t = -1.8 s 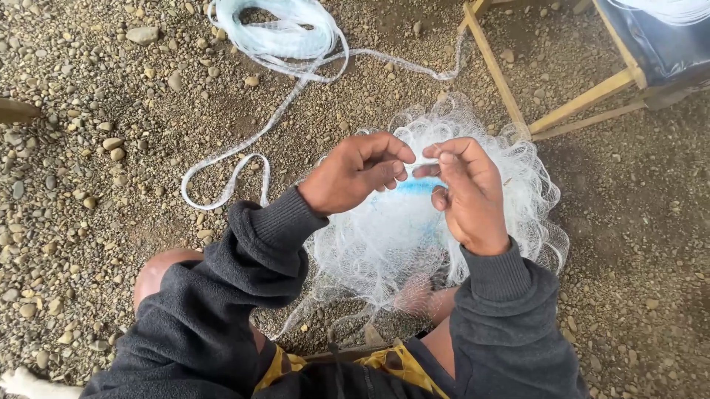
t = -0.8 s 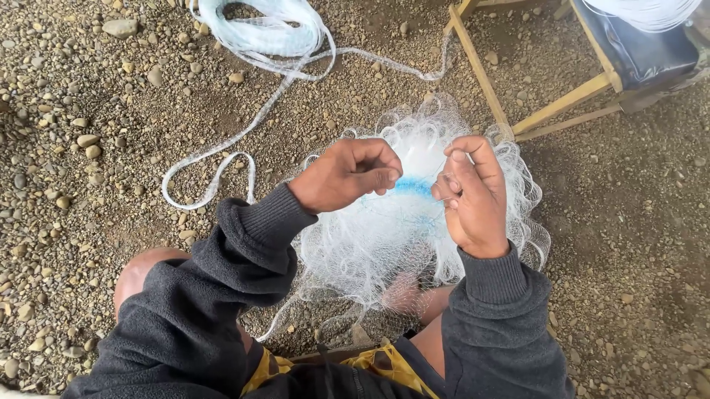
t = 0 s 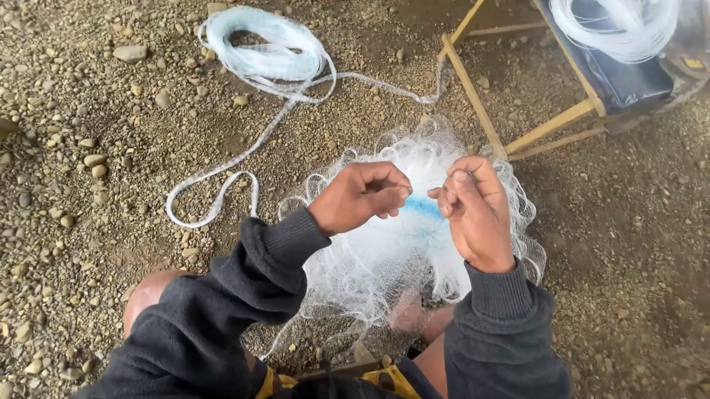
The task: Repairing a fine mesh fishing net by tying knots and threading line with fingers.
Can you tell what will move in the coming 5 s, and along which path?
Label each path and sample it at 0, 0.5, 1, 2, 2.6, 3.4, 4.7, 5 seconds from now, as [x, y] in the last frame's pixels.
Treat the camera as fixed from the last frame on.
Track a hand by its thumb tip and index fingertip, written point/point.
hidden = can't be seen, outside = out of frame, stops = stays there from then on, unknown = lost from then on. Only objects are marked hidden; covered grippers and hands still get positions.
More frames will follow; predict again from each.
white mesh fishing net: [413, 229] [424, 230] [430, 216] [435, 223] [441, 225] [434, 228] stops
thin metal needle: hidden hidden [472, 175] [455, 190] [453, 194] [450, 192] [441, 203] [438, 208]
left hand: [404, 193]/[407, 195] [424, 160]/[427, 162] [432, 175]/[435, 166] [422, 161]/[425, 164] [415, 164]/[417, 165] [402, 155]/[421, 153] [402, 170]/[410, 170] [397, 170]/[417, 158]
right hand: [459, 173]/[452, 171] [482, 146]/[475, 146] [480, 148]/[475, 148] [458, 167]/[455, 164] [456, 171]/[451, 172] [450, 175]/[447, 174] [437, 181]/[432, 179] [432, 187]/[426, 185]

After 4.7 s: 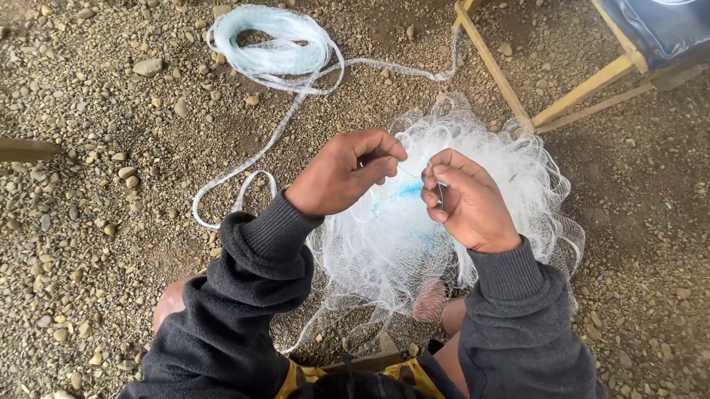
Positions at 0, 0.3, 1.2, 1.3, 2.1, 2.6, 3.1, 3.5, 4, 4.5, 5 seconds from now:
white mesh fishing net: [430, 222] [429, 222] [427, 219] [429, 219] [430, 220] [414, 217] [409, 218] [412, 218] [418, 219] [415, 219] [411, 220]
thin metal needle: [440, 193] [438, 199] [440, 195] [441, 194] [437, 199] [428, 207] [430, 201] [430, 206] [422, 188] [419, 185] [408, 173]
left hand: [392, 162]/[401, 161] [386, 163]/[407, 149] [383, 168]/[399, 144] [382, 167]/[398, 142] [387, 163]/[400, 158] [381, 167]/[391, 153] [378, 170]/[392, 151] [382, 172]/[396, 147] [395, 169]/[406, 166] [395, 156]/[399, 159] [388, 152]/[389, 160]
right hand: [435, 169]/[430, 168] [430, 177]/[424, 175] [435, 173]/[428, 172] [437, 171]/[432, 170] [427, 176]/[422, 175] [413, 188]/[405, 189] [417, 183]/[410, 184] [417, 189]/[407, 189] [418, 175]/[410, 183] [419, 172]/[409, 181] [415, 183]/[409, 153]

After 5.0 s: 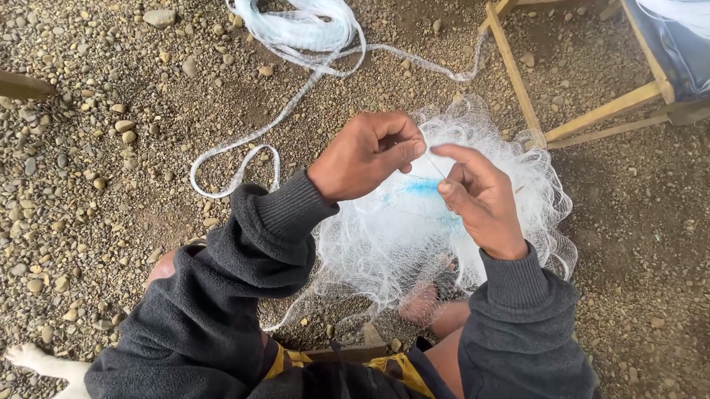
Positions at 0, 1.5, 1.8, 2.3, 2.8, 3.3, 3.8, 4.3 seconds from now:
left hand: [421, 144]/[420, 152] [428, 168]/[429, 175] [429, 164]/[429, 170] [422, 162]/[424, 168] [421, 153]/[423, 164] [419, 152]/[419, 161] [432, 166]/[435, 169] [415, 163]/[425, 163]
right hand: [442, 180]/[439, 148] [481, 159]/[467, 161] [480, 152]/[462, 157] [473, 154]/[457, 156] [470, 169]/[455, 164] [457, 171]/[453, 166] [449, 156]/[444, 147] [457, 159]/[446, 154]

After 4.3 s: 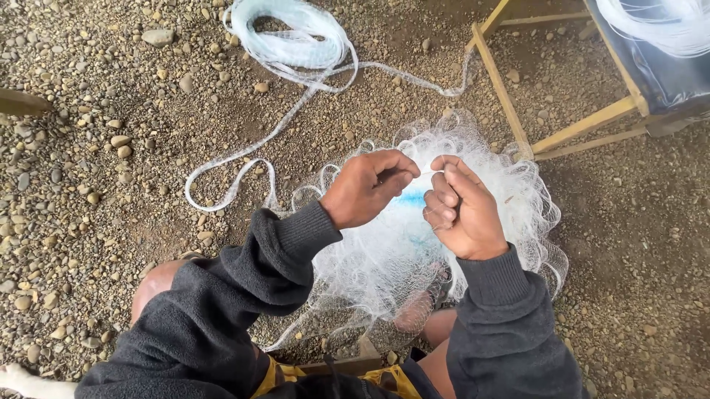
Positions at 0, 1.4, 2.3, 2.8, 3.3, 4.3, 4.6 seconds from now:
left hand: [405, 173]/[415, 174] [412, 182]/[415, 183] [411, 172]/[414, 173] [419, 176]/[426, 168] [392, 149]/[400, 148] [399, 164]/[405, 165] [394, 173]/[401, 170]
right hand: [446, 170]/[435, 164] [459, 171]/[445, 169] [434, 189]/[423, 190] [431, 182]/[421, 185] [445, 189]/[434, 192] [422, 181]/[404, 189] [436, 179]/[419, 183]

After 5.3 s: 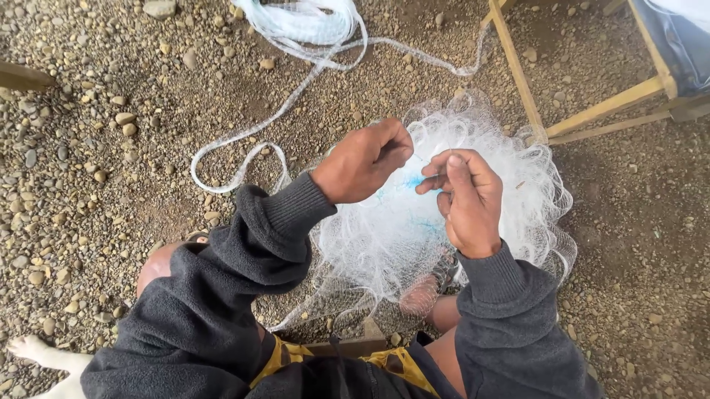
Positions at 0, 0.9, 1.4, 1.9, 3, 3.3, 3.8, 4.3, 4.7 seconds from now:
thin metal needle: hidden hidden [420, 162] hidden hidden hidden [433, 175] hidden hidden
left hand: [403, 149]/[407, 151] [398, 155]/[400, 161] [402, 149]/[417, 143] [400, 142]/[411, 146] [406, 147]/[409, 148] [401, 142]/[406, 144] [415, 142]/[419, 144] [415, 140]/[418, 140] [411, 179]/[414, 171]
right hand: [456, 158]/[434, 163] [441, 171]/[433, 166] [436, 163]/[433, 168] [425, 162]/[419, 167] [420, 169]/[419, 166] [439, 169]/[428, 160] [439, 154]/[425, 169] [454, 161]/[443, 162] [474, 160]/[462, 164]

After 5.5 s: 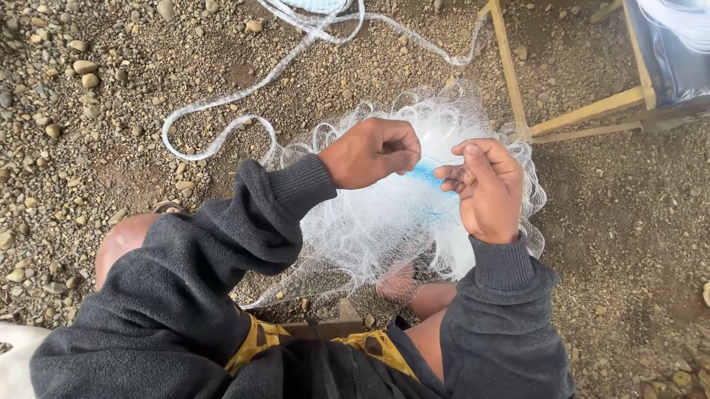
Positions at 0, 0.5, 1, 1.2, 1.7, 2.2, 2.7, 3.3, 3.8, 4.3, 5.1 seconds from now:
white mesh fishing net: [419, 199] [419, 197] [420, 197] [422, 198] [423, 198] [432, 196] [438, 194] [432, 193] [437, 190] [443, 193] [442, 180]
thin metal needle: hidden hidden hidden hidden hidden [448, 183] [454, 179] [454, 164] hidden hidden hidden
left hand: [414, 157]/[415, 163] [413, 143]/[414, 145] [408, 148]/[415, 139] [411, 147]/[420, 140] [404, 138]/[422, 125] [394, 130]/[411, 121] [403, 155]/[412, 148] [406, 134]/[407, 144] [407, 131]/[407, 140] [407, 150]/[403, 158] [316, 144]/[315, 154]
right hand: [469, 150]/[457, 150] [444, 160]/[434, 164] [433, 166]/[424, 170] [432, 165]/[422, 169] [439, 161]/[429, 164] [449, 154]/[437, 153] [456, 150]/[445, 150] [456, 152]/[447, 139] [465, 148]/[457, 145] [447, 170]/[433, 162] [503, 329]/[497, 324]

